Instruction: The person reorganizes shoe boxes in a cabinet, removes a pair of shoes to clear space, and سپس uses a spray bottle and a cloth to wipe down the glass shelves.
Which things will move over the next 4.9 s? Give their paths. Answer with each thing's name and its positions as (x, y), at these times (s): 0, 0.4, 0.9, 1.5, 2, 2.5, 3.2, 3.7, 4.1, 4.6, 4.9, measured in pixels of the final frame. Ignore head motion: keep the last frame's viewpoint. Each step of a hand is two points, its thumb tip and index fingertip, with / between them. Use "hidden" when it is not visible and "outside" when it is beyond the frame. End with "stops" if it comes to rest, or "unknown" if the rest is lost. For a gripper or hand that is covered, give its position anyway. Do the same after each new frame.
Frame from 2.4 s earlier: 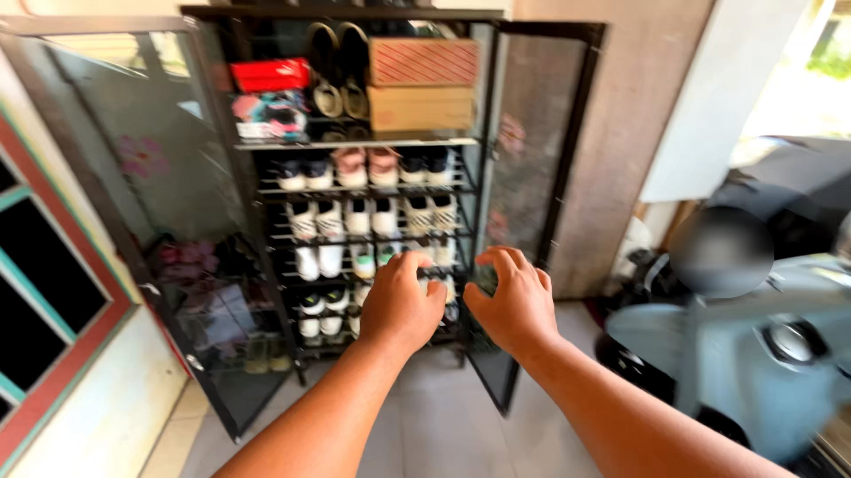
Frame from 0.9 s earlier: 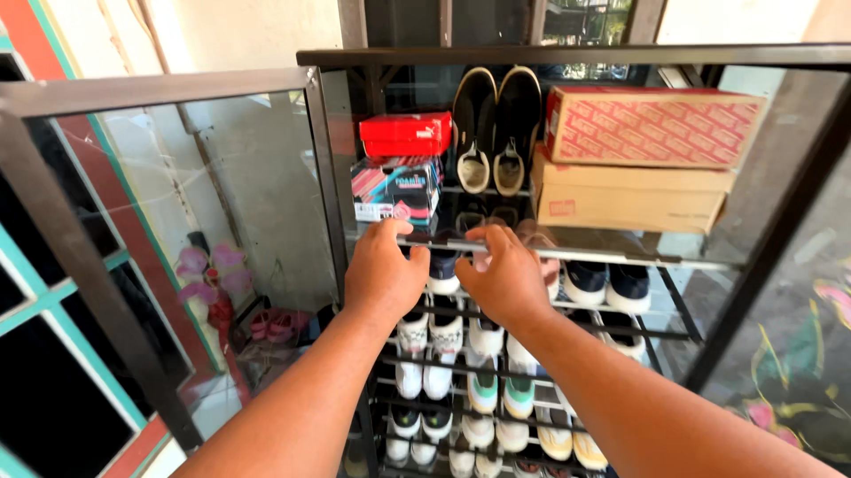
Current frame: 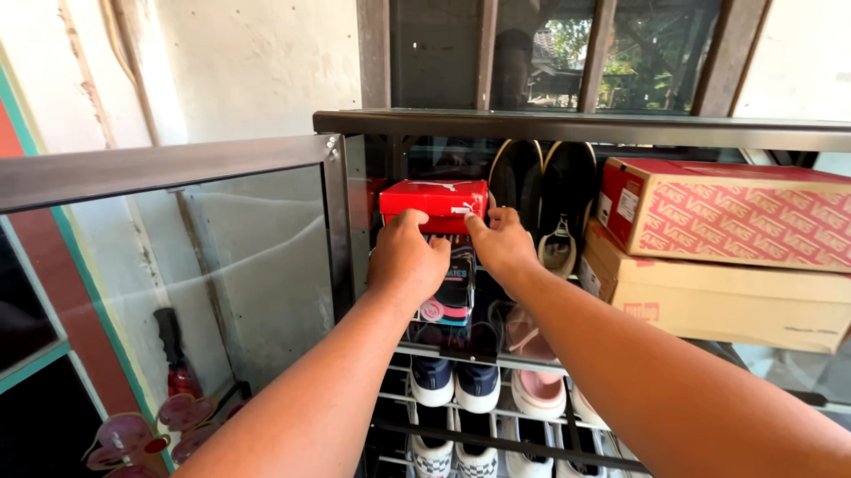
red Puma shoe box: (433, 204) (436, 203) (439, 203) (455, 218) (495, 241) (565, 299) (538, 309) stops
left hand: (440, 241)/(422, 220) (434, 242)/(416, 222) (430, 245)/(412, 224) (439, 228)/(388, 206) (466, 242)/(425, 225) (539, 299)/(495, 275) (517, 312)/(476, 297) (512, 262)/(495, 260) (516, 225)/(496, 232) (516, 229)/(513, 237) (521, 231)/(519, 238)
right hand: (470, 217)/(496, 216) (470, 198)/(493, 223) (474, 188)/(481, 193) (509, 206)/(496, 230) (558, 238)/(539, 255) (638, 304)/(607, 318) (600, 314)/(592, 339) (591, 267)/(606, 261) (539, 239)/(547, 235) (548, 239)/(558, 234) (535, 242)/(541, 241)

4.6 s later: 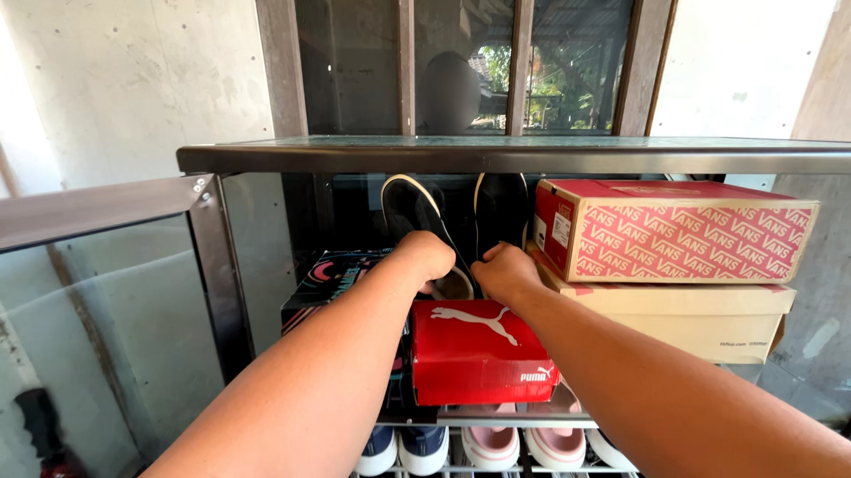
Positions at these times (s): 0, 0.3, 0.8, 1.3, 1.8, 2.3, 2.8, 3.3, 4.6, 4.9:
red Puma shoe box: (479, 351) (479, 351) (479, 351) (479, 351) (485, 359) (488, 372) (514, 403) (529, 447) (291, 17) (315, 40)
left hand: (442, 259)/(440, 267) (449, 260)/(448, 267) (449, 260)/(442, 262) (445, 268)/(443, 269) (452, 301)/(442, 304) (464, 343)/(412, 321) (475, 391)/(440, 375) (456, 476)/(378, 401) outside outside
right hand: (477, 268)/(488, 260) (464, 271)/(472, 268) (465, 275)/(466, 264) (455, 285)/(460, 271) (449, 343)/(472, 303) (498, 352)/(556, 318) (570, 397)/(579, 383) outside/(630, 417) (380, 59)/outside (382, 41)/outside

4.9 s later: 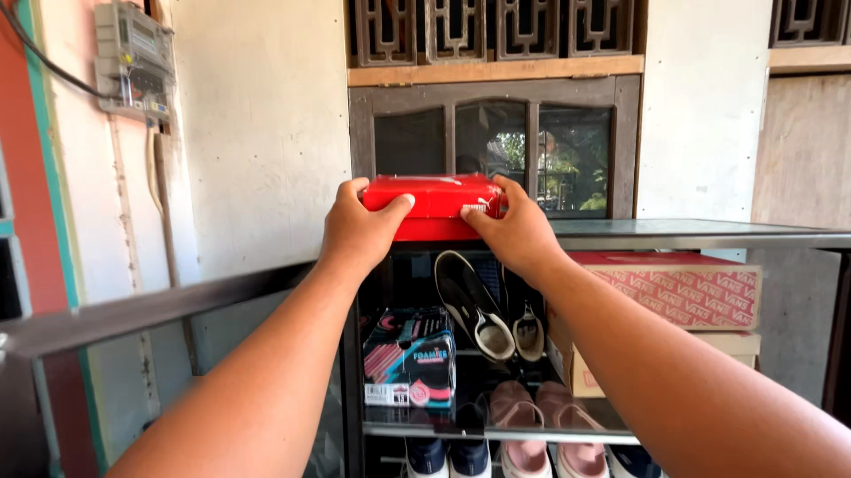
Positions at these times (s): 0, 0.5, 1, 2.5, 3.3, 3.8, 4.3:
black, pink and blue Foamies shoe box: (410, 358) (410, 358) (410, 358) (410, 358) (410, 358) (415, 334) (428, 342)
left hand: (405, 200)/(364, 185) (400, 200)/(370, 180) (398, 199)/(384, 180) (409, 228)/(404, 214) (435, 346)/(401, 328) (420, 345)/(378, 327) (429, 345)/(389, 341)
right hand: (467, 212)/(501, 179) (450, 209)/(486, 186) (464, 201)/(476, 186) (464, 242)/(462, 225) (463, 362)/(471, 344) (440, 355)/(462, 327) (449, 368)/(467, 344)

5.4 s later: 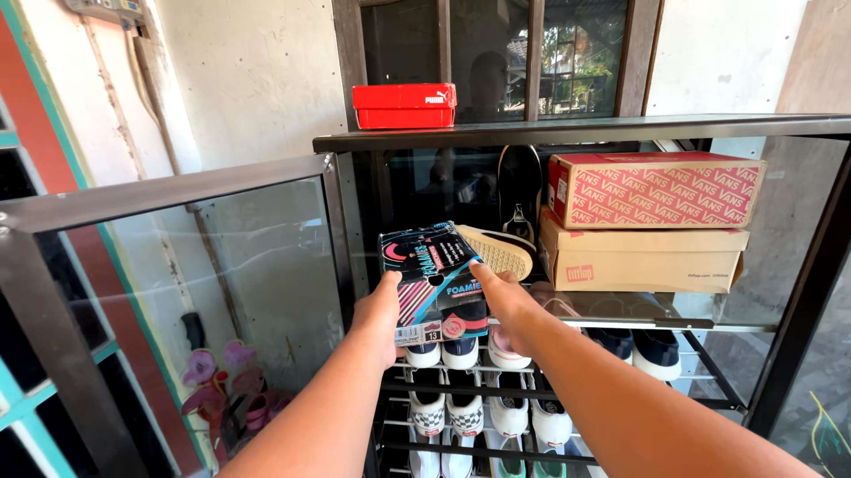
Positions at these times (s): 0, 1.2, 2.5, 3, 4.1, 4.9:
black, pink and blue Foamies shoe box: (433, 283) (479, 377) (623, 66) (562, 65) (504, 77) (496, 76)
left hand: (396, 274)/(407, 299) (351, 341)/(371, 371) outside/(514, 79) (519, 65)/(495, 67) (448, 99)/(437, 101) (450, 102)/(444, 94)
right hand: (476, 265)/(486, 282) (658, 383)/(643, 373) outside/(731, 59) (628, 79)/(661, 49) (535, 103)/(542, 107) (533, 111)/(539, 100)

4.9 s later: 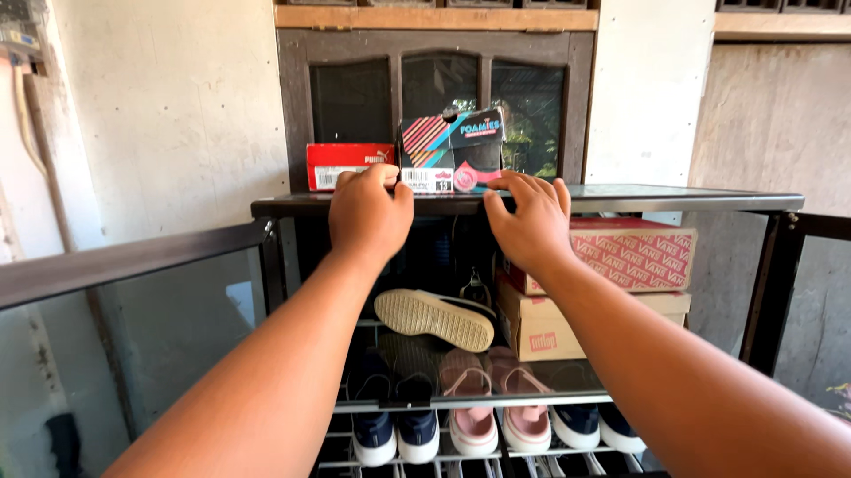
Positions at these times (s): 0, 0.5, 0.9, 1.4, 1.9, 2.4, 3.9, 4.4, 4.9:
black slip-on shoe with cream sole: (435, 319) (435, 319) (433, 314) (431, 319) (419, 322) (402, 338) (415, 344) (465, 349) (572, 269)
left hand: (404, 185)/(396, 175) (431, 319)/(426, 307) (431, 336)/(430, 335) (419, 345)/(421, 351) (415, 327)/(420, 344) (409, 330)/(397, 355) (436, 384)/(417, 373) (509, 429)/(475, 403) outside/(652, 412)
right hand: (490, 197)/(494, 184) (489, 346)/(491, 327) (463, 334)/(476, 300) (456, 344)/(474, 302) (421, 348)/(448, 304) (398, 372)/(413, 324) (423, 399)/(431, 370) (489, 440)/(491, 395) outside/(657, 374)

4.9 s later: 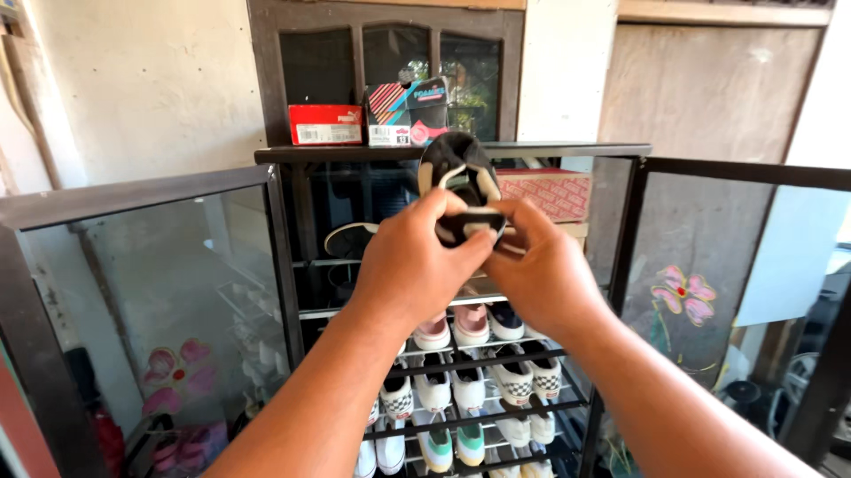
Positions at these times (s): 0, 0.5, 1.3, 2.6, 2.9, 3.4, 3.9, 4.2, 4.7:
black slip-on shoe with cream sole: (459, 189) (478, 130) (503, 122) (463, 122) (456, 129) stops
black slip-on shoe with cream sole: (352, 240) (352, 240) (352, 240) (352, 240) (352, 240) (352, 240) (382, 223) (379, 228) (375, 234)
left hand: (490, 237)/(465, 221) (506, 157)/(480, 143) (522, 121)/(501, 116) (457, 130)/(446, 115) (437, 131)/(435, 119) (389, 220)/(382, 213) (377, 231)/(356, 225) (374, 244)/(352, 239) (378, 253)/(360, 252)
right hand: (475, 255)/(480, 220) (493, 175)/(504, 141) (510, 133)/(518, 105) (468, 139)/(478, 107) (475, 151)/(479, 131) (423, 240)/(420, 235) (404, 245)/(418, 222) (406, 251)/(415, 230) (400, 242)/(409, 234)

